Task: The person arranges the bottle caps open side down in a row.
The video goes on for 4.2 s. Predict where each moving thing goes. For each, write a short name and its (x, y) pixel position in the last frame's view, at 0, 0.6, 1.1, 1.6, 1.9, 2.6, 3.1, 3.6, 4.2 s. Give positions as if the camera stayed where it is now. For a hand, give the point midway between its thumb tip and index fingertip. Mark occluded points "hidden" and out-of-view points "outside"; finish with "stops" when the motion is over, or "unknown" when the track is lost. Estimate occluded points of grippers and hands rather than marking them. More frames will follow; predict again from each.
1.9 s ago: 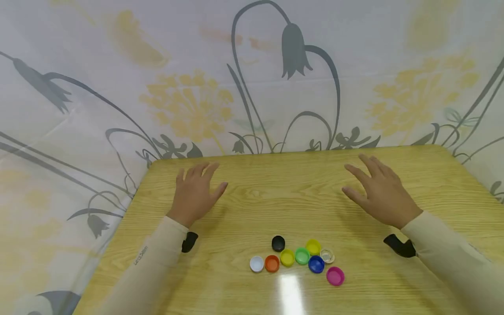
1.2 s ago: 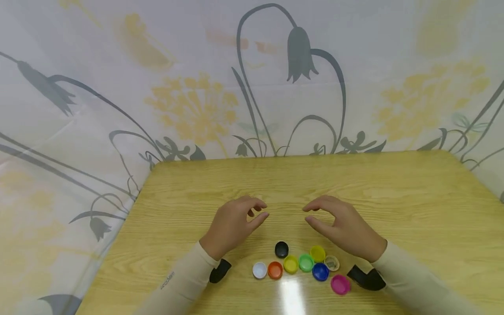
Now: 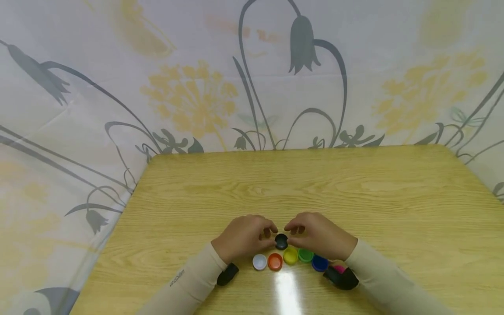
black bottle cap: (281, 242) (281, 242) (281, 242) (282, 237) (283, 231) (288, 232) (288, 229) (287, 226) (286, 220)
left hand: (279, 237) (279, 241) (279, 241) (281, 236) (283, 233) (287, 232) (286, 229) (286, 224) (285, 220)
right hand: (288, 235) (284, 238) (284, 239) (284, 237) (286, 233) (289, 235) (289, 232) (290, 227) (290, 217)

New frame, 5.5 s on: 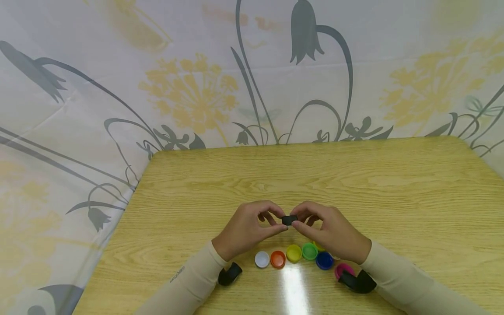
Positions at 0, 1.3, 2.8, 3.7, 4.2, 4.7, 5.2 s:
black bottle cap: (289, 220) (288, 220) (260, 206) (261, 213) stops
left hand: (288, 223) (291, 221) (264, 209) (264, 216) (264, 216) (265, 212) (264, 225)
right hand: (293, 221) (291, 222) (265, 208) (266, 216) (266, 215) (270, 211) (274, 232)

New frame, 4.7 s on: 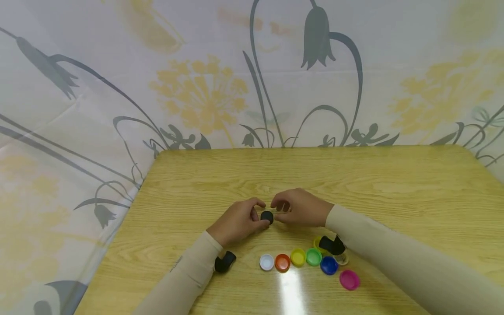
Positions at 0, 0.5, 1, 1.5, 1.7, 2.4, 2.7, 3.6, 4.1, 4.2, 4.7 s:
orange bottle cap: (282, 262) (282, 262) (282, 262) (282, 261) (282, 262) (281, 251) (281, 240) (283, 228) stops
left hand: (270, 214) (270, 227) (279, 256) (280, 262) (279, 262) (282, 253) (282, 243) (284, 229) stops
right hand: (276, 214) (281, 235) (283, 258) (285, 262) (285, 262) (285, 253) (285, 243) (286, 228) stops

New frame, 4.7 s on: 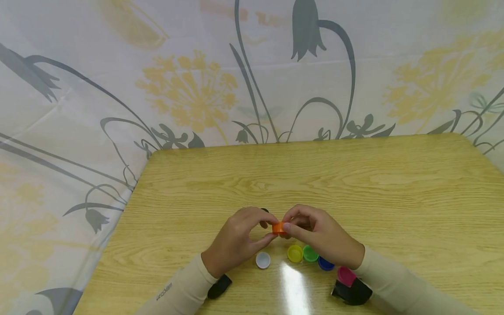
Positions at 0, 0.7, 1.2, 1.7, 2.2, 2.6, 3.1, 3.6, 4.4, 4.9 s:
orange bottle cap: (279, 228) (281, 225) (280, 220) (277, 207) (276, 209) (277, 212) stops
left hand: (279, 230) (280, 228) (280, 221) (278, 211) (277, 211) (278, 214) (279, 216) (278, 215) (265, 234) (262, 260)
right hand: (284, 225) (284, 224) (283, 221) (280, 210) (278, 212) (279, 214) (280, 216) (280, 215) (276, 235) (270, 254)

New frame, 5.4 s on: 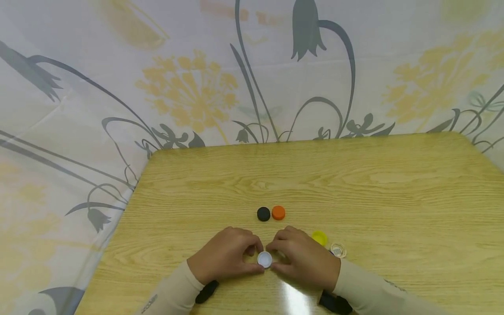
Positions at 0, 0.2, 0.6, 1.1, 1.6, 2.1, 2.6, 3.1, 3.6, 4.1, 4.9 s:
white bottle cap with blue logo: (265, 259) (265, 259) (267, 258) (268, 247) (268, 241) (269, 239) (270, 237) (270, 240) (273, 231) (285, 212) (293, 201)
left hand: (265, 262) (266, 261) (268, 260) (269, 249) (269, 244) (269, 236) (269, 239) (269, 243) (275, 234) (286, 215) (294, 203)
right hand: (270, 259) (270, 261) (270, 261) (272, 249) (272, 240) (273, 239) (273, 238) (273, 238) (276, 232) (287, 214) (296, 203)

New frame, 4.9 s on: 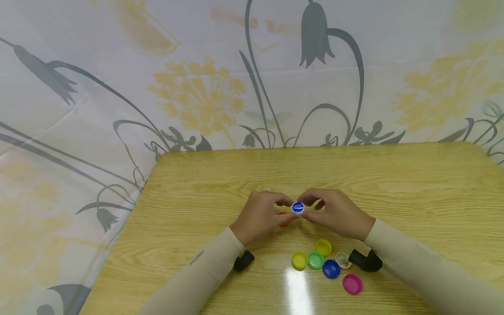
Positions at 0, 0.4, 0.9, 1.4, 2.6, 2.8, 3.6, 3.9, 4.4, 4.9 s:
yellow bottle cap: (299, 261) (299, 261) (299, 261) (299, 261) (299, 261) (299, 261) (299, 261) (300, 259) (299, 259) (300, 249)
left hand: (299, 210) (300, 214) (299, 218) (299, 219) (299, 221) (299, 235) (297, 256) (297, 258) (298, 259) (300, 251)
right hand: (300, 209) (302, 213) (301, 217) (301, 218) (314, 221) (310, 233) (304, 255) (304, 257) (303, 259) (305, 252)

